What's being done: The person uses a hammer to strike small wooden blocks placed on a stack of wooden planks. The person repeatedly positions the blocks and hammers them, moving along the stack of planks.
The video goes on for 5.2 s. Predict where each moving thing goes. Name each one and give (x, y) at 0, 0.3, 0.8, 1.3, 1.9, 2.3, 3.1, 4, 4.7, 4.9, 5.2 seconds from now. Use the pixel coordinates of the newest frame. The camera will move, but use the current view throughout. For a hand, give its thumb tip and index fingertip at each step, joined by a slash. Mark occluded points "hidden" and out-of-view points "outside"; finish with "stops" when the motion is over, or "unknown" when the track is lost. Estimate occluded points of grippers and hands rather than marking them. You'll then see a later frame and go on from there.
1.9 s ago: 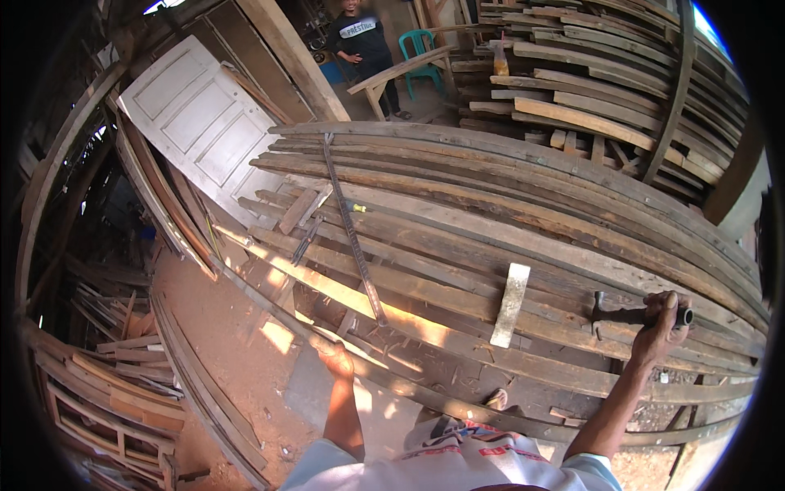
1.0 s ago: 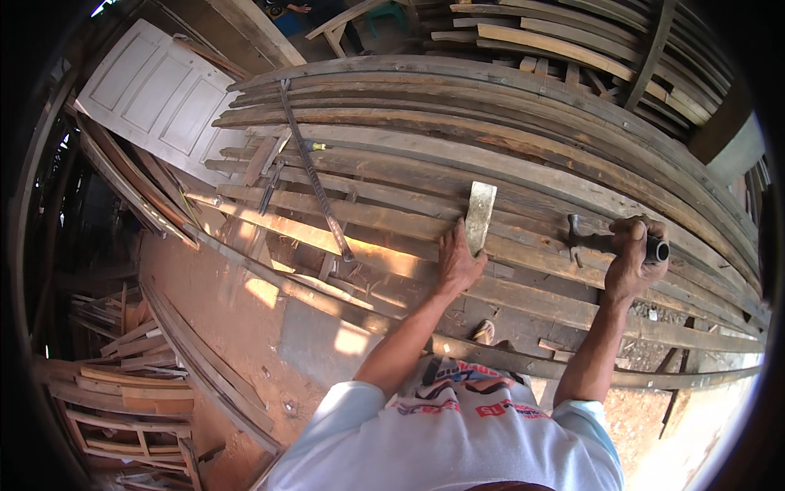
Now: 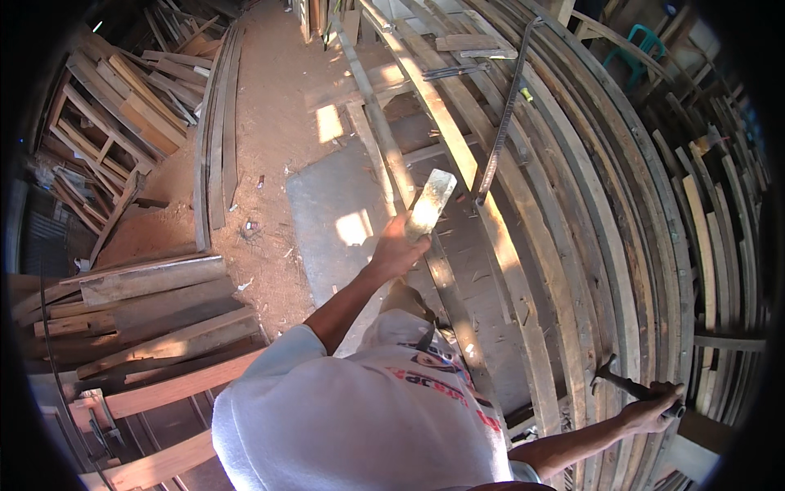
claw hammer with pipe handle: (633, 388) (595, 362) (484, 210) (387, 77) (337, 46) (355, 44) (352, 40) (400, 78) (385, 65) (376, 61) (361, 58)
pale rectangular block: (429, 205) (397, 176) (357, 142) (324, 118) (313, 89) (318, 91) (369, 51) (371, 50) (397, 77) (397, 74) (403, 68)
long grey wooden plank: (446, 295) (446, 295) (446, 295) (446, 295) (446, 295) (446, 295) (397, 151) (376, 119) (364, 104) stops
left hand: (427, 239)/(410, 214) (405, 214)/(397, 199) (367, 180)/(365, 172) (335, 151)/(331, 147) (320, 120)/(315, 110) (321, 125)/(316, 111) (380, 75)/(371, 62) (379, 78)/(372, 68) (397, 99)/(406, 105) (397, 98)/(407, 102) (394, 95)/(403, 89)
right hand: (683, 385)/(663, 391) (671, 363)/(645, 368) (574, 187)/(548, 191) (417, 38)/(420, 52) (336, 41)/(351, 36) (358, 18)/(367, 29) (360, 21)/(366, 29) (444, 51)/(443, 63) (406, 37)/(414, 49) (391, 33)/(400, 47) (365, 45)/(376, 56)

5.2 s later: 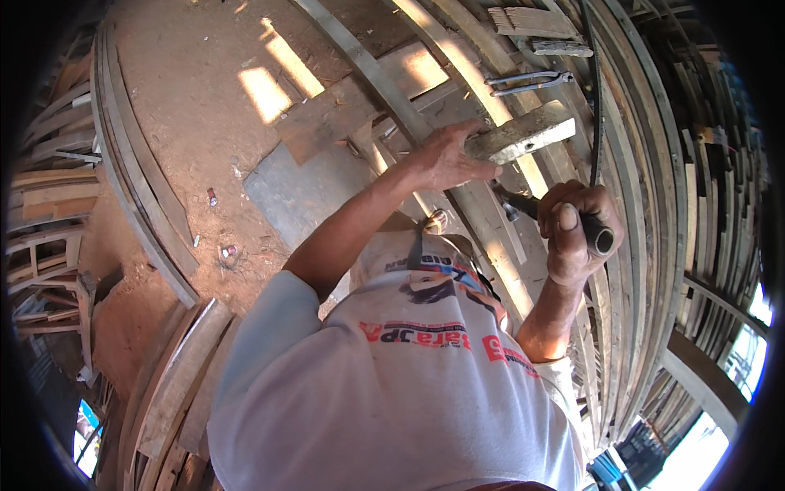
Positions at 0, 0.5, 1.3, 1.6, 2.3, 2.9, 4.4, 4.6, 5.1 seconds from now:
claw hammer with pipe handle: (535, 207) (459, 162) (462, 127) (491, 144) (484, 155) (406, 112) (433, 111) (426, 112) (425, 116)
pale rectangular block: (520, 135) (443, 69) (440, 74) (449, 79) (423, 66) (402, 81) (451, 195) stops
long grey wooden plank: (483, 227) (464, 212) (467, 211) (471, 211) (470, 212) (455, 201) (457, 212) stops
left hand: (495, 170)/(479, 127) (428, 100)/(410, 63) (432, 105)/(417, 75) (442, 114)/(427, 81) (425, 101)/(401, 78) (417, 104)/(385, 76) (445, 223)/(427, 187) (444, 221)/(425, 178) (441, 223)/(427, 180)
right hand: (564, 206)/(565, 218) (449, 107)/(472, 131) (458, 110)/(477, 133) (515, 141)/(515, 159) (503, 101)/(506, 109) (339, 41)/(372, 60) (324, 19)/(357, 11) (312, 40)/(342, 33) (315, 52)/(342, 45)

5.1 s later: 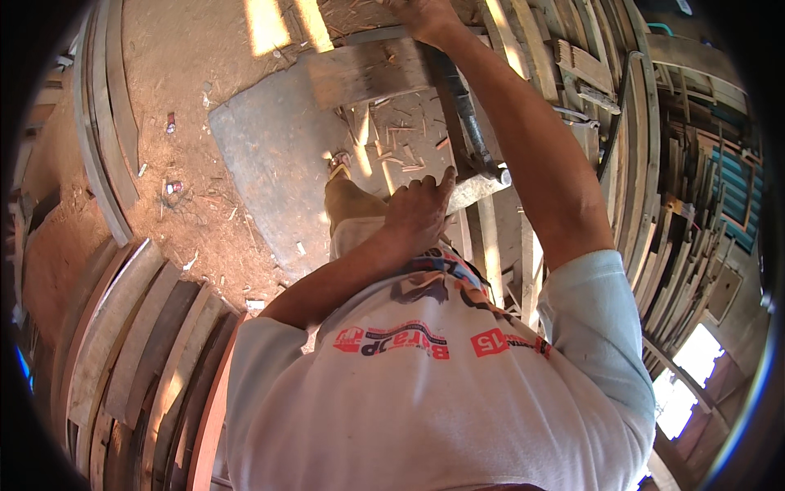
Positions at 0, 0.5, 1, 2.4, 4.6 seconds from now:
claw hammer with pipe handle: (465, 108) (510, 109) (541, 141) (530, 232) (471, 213)
pale rectangular block: (472, 190) (473, 193) (463, 188) (541, 114) (504, 157)
left hand: (447, 217)/(447, 170) (461, 211)/(446, 180) (454, 211)/(432, 184) (507, 161)/(511, 113) unknown
right hand: outside/(411, 3) outside (562, 41)/(557, 60) (560, 158)/(572, 157) (505, 157)/(506, 155)

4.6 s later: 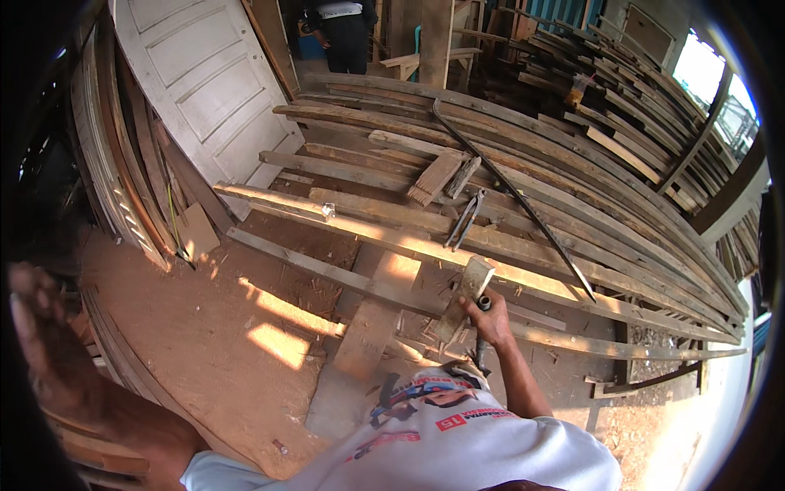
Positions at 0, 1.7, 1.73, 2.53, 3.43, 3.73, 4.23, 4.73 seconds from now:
claw hammer with pipe handle: (482, 344) (540, 234) (537, 233) (523, 260) stops
pale rectangular block: (462, 298) (407, 318) (405, 318) (404, 324) (493, 311) (506, 313) (502, 318) (498, 321)
left hand: (104, 275)/(69, 207) (421, 354)/(401, 345) (423, 354)/(402, 347) (429, 352)/(410, 350) (495, 347)/(467, 329) (489, 340)/(460, 317) (257, 215)/(201, 207) (233, 262)/(190, 242)
right hand: (461, 300)/(464, 293) (610, 227)/(591, 219) (607, 233)/(590, 224) (567, 280)/(551, 295) (501, 301)/(487, 303) (509, 297)/(502, 304) (504, 307)/(494, 307) (499, 311)/(490, 317)

